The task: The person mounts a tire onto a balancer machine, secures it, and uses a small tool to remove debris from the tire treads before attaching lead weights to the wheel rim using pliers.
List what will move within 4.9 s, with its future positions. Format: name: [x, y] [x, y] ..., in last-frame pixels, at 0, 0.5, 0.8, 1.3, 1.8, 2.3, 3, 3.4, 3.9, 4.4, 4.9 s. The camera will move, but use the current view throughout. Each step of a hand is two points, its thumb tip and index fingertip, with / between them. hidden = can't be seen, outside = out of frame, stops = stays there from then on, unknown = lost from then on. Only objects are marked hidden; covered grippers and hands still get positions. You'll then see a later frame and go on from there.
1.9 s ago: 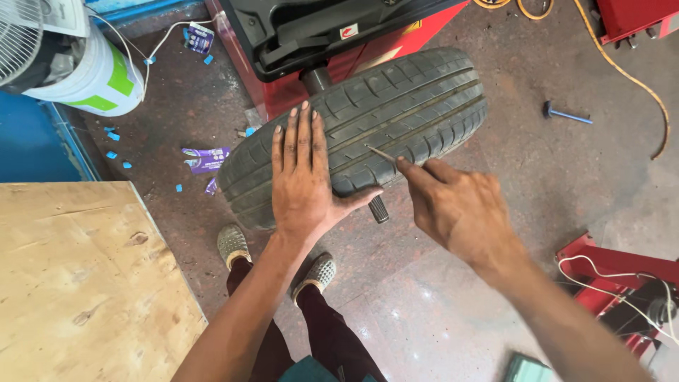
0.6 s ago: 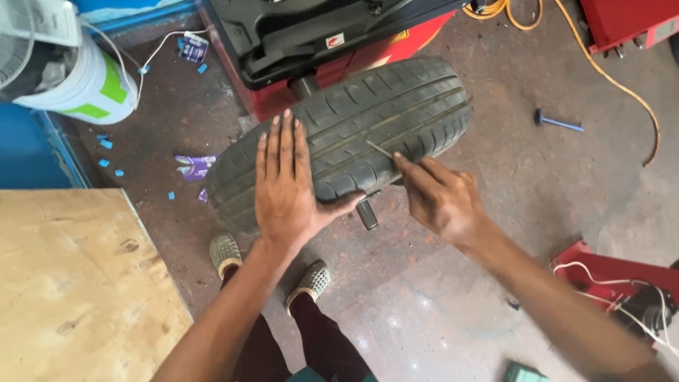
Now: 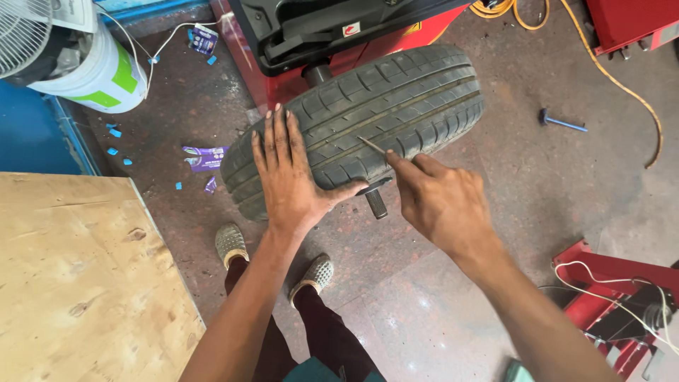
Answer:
car wheel with black tire: [353, 132] [353, 135] [349, 137] [348, 135] [348, 141] [346, 135] [345, 149] [342, 139] [339, 135] [332, 130] [351, 123]
small thin screwdriver: [385, 154] [388, 151] [390, 150] [399, 147] [400, 157] [391, 148] [384, 164] [393, 147] [386, 145] [411, 140] [399, 163]
left hand: [367, 191]/[286, 115] [374, 192]/[299, 118] [375, 190]/[298, 116] [370, 188]/[308, 102] [374, 191]/[310, 105] [378, 186]/[315, 101] [377, 191]/[322, 103] [362, 190]/[292, 115] [360, 184]/[294, 113] [359, 190]/[301, 107] [363, 193]/[279, 99]
right hand: [403, 172]/[391, 155] [405, 180]/[402, 164] [424, 182]/[406, 157] [411, 163]/[406, 145] [405, 166]/[399, 149] [413, 161]/[397, 144] [392, 175]/[385, 155] [410, 169]/[398, 146] [406, 166]/[388, 132] [411, 162]/[416, 145] [399, 179]/[402, 158]

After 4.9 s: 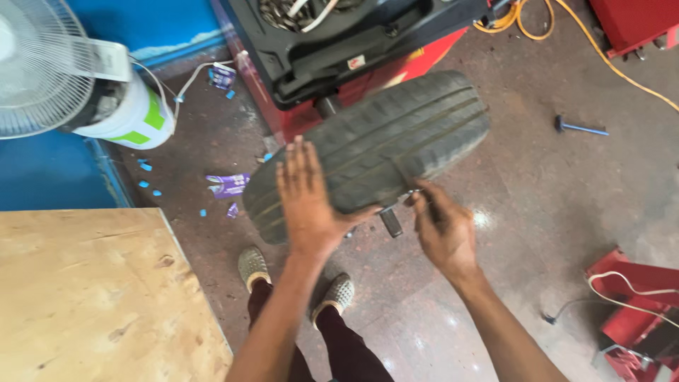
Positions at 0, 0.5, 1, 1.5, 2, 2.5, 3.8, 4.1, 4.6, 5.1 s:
car wheel with black tire: [367, 156] [328, 145] [356, 159] [378, 146] [380, 127] [378, 120] [358, 133] [379, 118] [339, 74] [371, 121]
small thin screwdriver: [412, 187] [427, 173] [435, 168] [417, 175] [423, 160] [428, 146] [418, 77] outside hidden hidden
metal wheel weight pliers: [310, 11] [310, 11] [310, 11] [310, 11] [310, 11] [310, 11] [310, 11] [310, 11] outside [282, 36]
left hand: [382, 215]/[305, 143] [377, 183]/[328, 104] [291, 204]/[262, 162] [325, 185]/[302, 133] [355, 156]/[338, 101] [352, 147]/[331, 97] [365, 143]/[337, 93] [333, 70]/[334, 82] outside [296, 84]/[291, 105]
right hand: [413, 200]/[414, 182] [419, 177]/[419, 157] [427, 189]/[432, 172] [424, 189]/[425, 177] [416, 152]/[421, 160] [442, 157]/[431, 154] [418, 95]/[415, 86] [359, 0]/outside outside [428, 66]/[451, 69]

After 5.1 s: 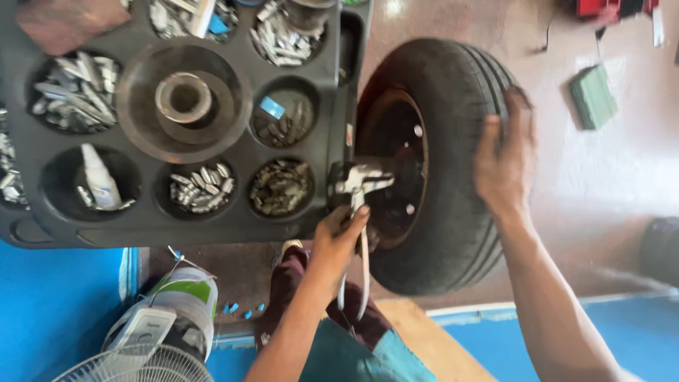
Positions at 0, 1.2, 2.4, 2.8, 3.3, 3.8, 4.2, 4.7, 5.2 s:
metal wheel weight pliers: [358, 221] [371, 249] [401, 209] [333, 260] [329, 274] [355, 266] [349, 263] [354, 238] [267, 269]
left hand: [361, 207]/[365, 217] [385, 231]/[385, 233] [406, 223]/[410, 213] [330, 249]/[336, 245] [333, 248]/[336, 251] [366, 243]/[365, 249] [367, 236]/[366, 245] [353, 249]/[358, 237] [269, 260]/[274, 260]
right hand: [493, 114]/[508, 91] [458, 223]/[481, 210] [370, 209]/[378, 206] [338, 323]/[329, 287] [344, 336]/[300, 313] [352, 311]/[324, 285] [335, 294]/[316, 270] [312, 263]/[317, 247] [283, 322]/[268, 291]

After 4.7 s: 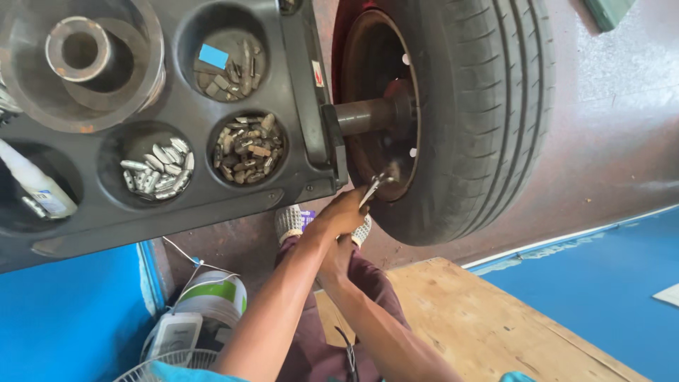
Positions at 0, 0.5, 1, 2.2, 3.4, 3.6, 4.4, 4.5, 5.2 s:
car wheel with black tire: [443, 108] [443, 108] [427, 95] [424, 119] [451, 96] stops
metal wheel weight pliers: [367, 197] [265, 245] [315, 243] [356, 236] [358, 207] [365, 207] [354, 220] [349, 248] [285, 234]
left hand: [369, 208]/[371, 194] [256, 230]/[264, 230] [315, 241]/[310, 233] [366, 223]/[362, 224] [363, 206]/[357, 210] [366, 209]/[359, 208] [352, 204]/[353, 203] [344, 226]/[356, 235] [269, 225]/[282, 224]
right hand: [330, 237]/[332, 221] [305, 303]/[281, 275] [472, 129]/[499, 84] [484, 36]/[483, 48] [308, 254]/[291, 252] [297, 239]/[282, 236] [331, 262]/[325, 253] [336, 293]/[342, 265] [325, 303]/[289, 284]

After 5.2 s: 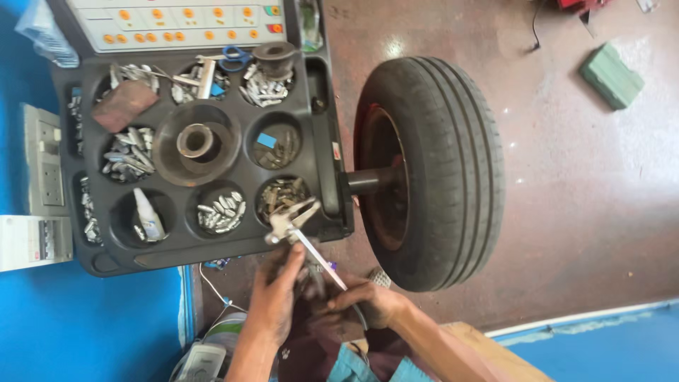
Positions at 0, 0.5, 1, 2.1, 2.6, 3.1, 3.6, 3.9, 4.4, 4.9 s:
car wheel with black tire: [429, 173] [472, 134] [481, 134] [485, 127] [500, 133] [505, 125] [519, 101] [540, 89] [473, 95] [473, 95]
metal wheel weight pliers: [310, 255] [537, 210] [500, 210] [492, 224] [482, 226] [484, 218] [500, 166] [548, 140] [377, 167] [283, 51]
left hand: [298, 246]/[308, 248] [512, 176]/[495, 136] [488, 170]/[475, 143] [480, 155]/[474, 120] [492, 157]/[479, 128] [490, 164]/[475, 138] [488, 165]/[472, 141] [473, 181]/[452, 154] [301, 234]/[291, 219] [285, 208]/[283, 194]
right hand: [336, 307]/[312, 294] [512, 231]/[511, 234] [510, 235]/[490, 221] [514, 252]/[485, 234] [502, 252]/[479, 238] [501, 229]/[481, 230] [523, 182]/[518, 191] [597, 182]/[561, 197] [387, 191]/[368, 180] [311, 104]/[309, 52]

